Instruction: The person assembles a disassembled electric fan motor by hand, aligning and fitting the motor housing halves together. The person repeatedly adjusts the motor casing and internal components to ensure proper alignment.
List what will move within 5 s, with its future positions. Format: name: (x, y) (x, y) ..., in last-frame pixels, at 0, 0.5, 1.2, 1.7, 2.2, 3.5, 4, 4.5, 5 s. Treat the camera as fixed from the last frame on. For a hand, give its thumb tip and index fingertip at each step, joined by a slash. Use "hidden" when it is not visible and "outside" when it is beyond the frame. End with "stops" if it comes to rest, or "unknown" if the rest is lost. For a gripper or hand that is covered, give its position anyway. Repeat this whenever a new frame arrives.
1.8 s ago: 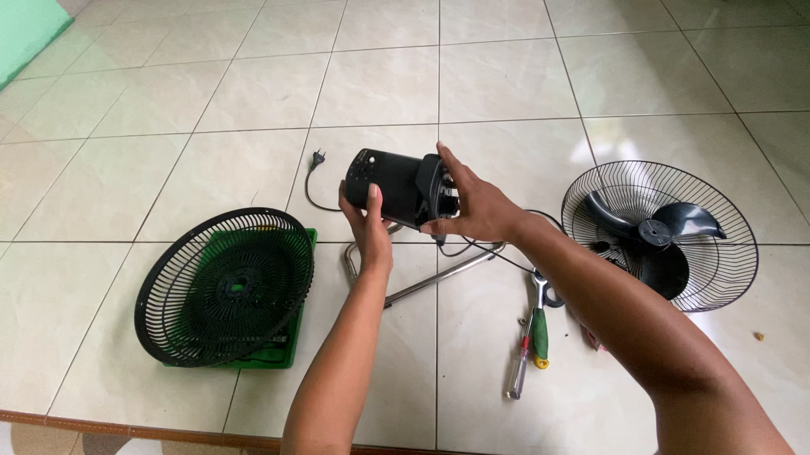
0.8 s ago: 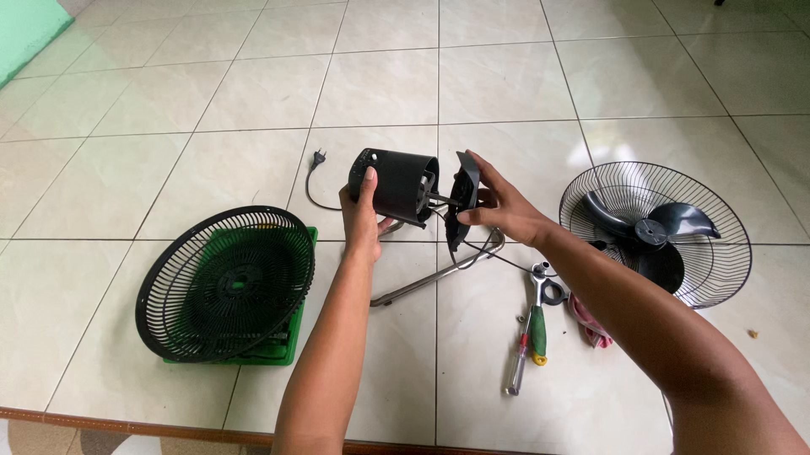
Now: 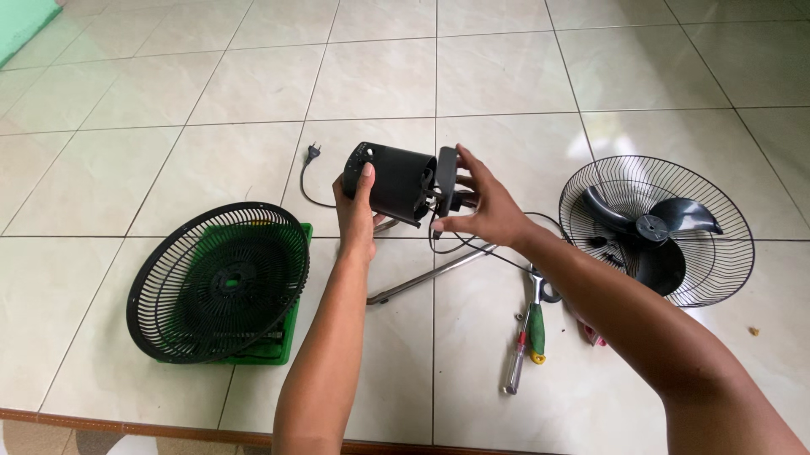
black motor front cover: (447, 188) (437, 182) (444, 181) (430, 177) (432, 179) (433, 177) (433, 178) (437, 178) (447, 176)
left hand: (367, 168)/(355, 171) (345, 167)/(351, 168) (378, 157)/(376, 136) (380, 177)/(367, 149) (383, 191)/(368, 151) (385, 194)/(368, 149) (384, 189)/(369, 150) (380, 182)/(372, 157) (378, 180)/(373, 161)
right hand: (435, 226)/(463, 143) (434, 216)/(461, 147) (433, 197)/(459, 142) (417, 215)/(446, 141) (419, 237)/(445, 139) (423, 228)/(446, 140) (425, 228)/(446, 139) (425, 226)/(448, 138) (434, 223)/(459, 143)

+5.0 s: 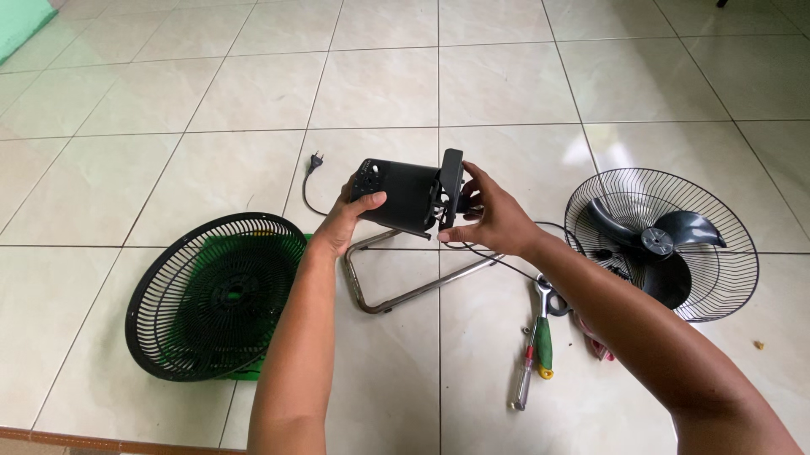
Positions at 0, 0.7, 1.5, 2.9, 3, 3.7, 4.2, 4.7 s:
black fan motor housing on metal stand: (395, 196) (385, 189) (372, 178) stops
black motor front cover: (451, 192) (429, 191) (422, 191) (429, 191) stops
clear-handled screwdriver: (523, 380) (523, 380) (523, 380) (523, 380) (523, 380) (516, 305) (484, 277) (532, 299)
screwdriver shaft with red collar: (530, 345) (530, 345) (530, 345) (530, 345) (530, 345) (484, 267) (466, 265) (448, 282)
left hand: (381, 196)/(375, 175) (378, 191)/(363, 163) (425, 204)/(406, 161) (464, 275)/(473, 259) (469, 281)/(477, 264) (491, 266)/(490, 279) (460, 250)/(465, 261) (456, 263)/(463, 260)
right hand: (438, 241)/(463, 160) (418, 247)/(450, 158) (433, 223)/(444, 156) (564, 290)/(561, 293) (552, 301)/(551, 301) (492, 276)/(489, 274) (473, 274)/(475, 279) (507, 261)/(508, 264)

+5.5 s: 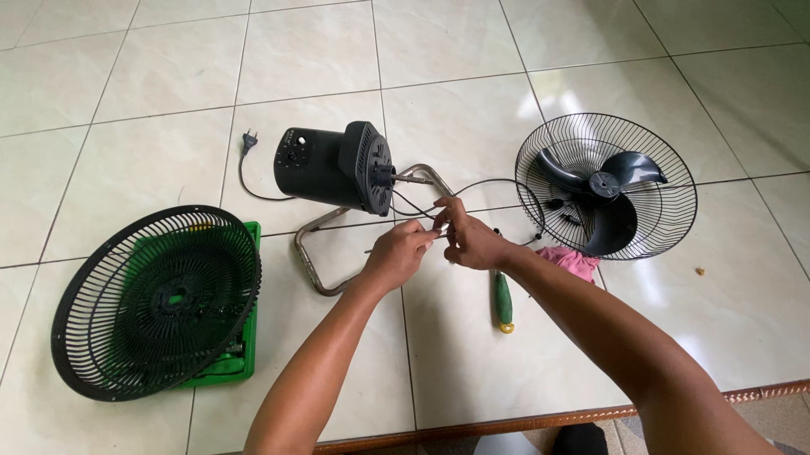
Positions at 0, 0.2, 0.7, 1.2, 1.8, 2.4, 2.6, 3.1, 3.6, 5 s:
clear-handled screwdriver: (451, 236) (450, 238) (504, 255) (565, 214) (687, 201) (728, 184) (714, 178) (639, 160) (562, 172) (562, 181)
screwdriver shaft with red collar: (408, 240) (408, 240) (451, 252) (510, 220) (596, 207) (638, 179) (621, 173) (539, 163) (478, 178) (471, 191)
left hand: (429, 244)/(438, 237) (429, 246)/(437, 242) (479, 261)/(477, 246) (514, 225)/(535, 199) (618, 212)/(628, 192) (604, 215)/(608, 217) (586, 215)/(585, 217) (518, 158)/(517, 150) (445, 178)/(438, 171) (441, 191)/(434, 190)
right hand: (449, 252)/(438, 204) (449, 255)/(435, 211) (459, 218)/(445, 226) (546, 205)/(551, 223) (647, 198)/(650, 219) (702, 182)/(694, 207) (685, 177)/(682, 200) (601, 159)/(601, 181) (536, 163)/(532, 179) (532, 190)/(527, 180)

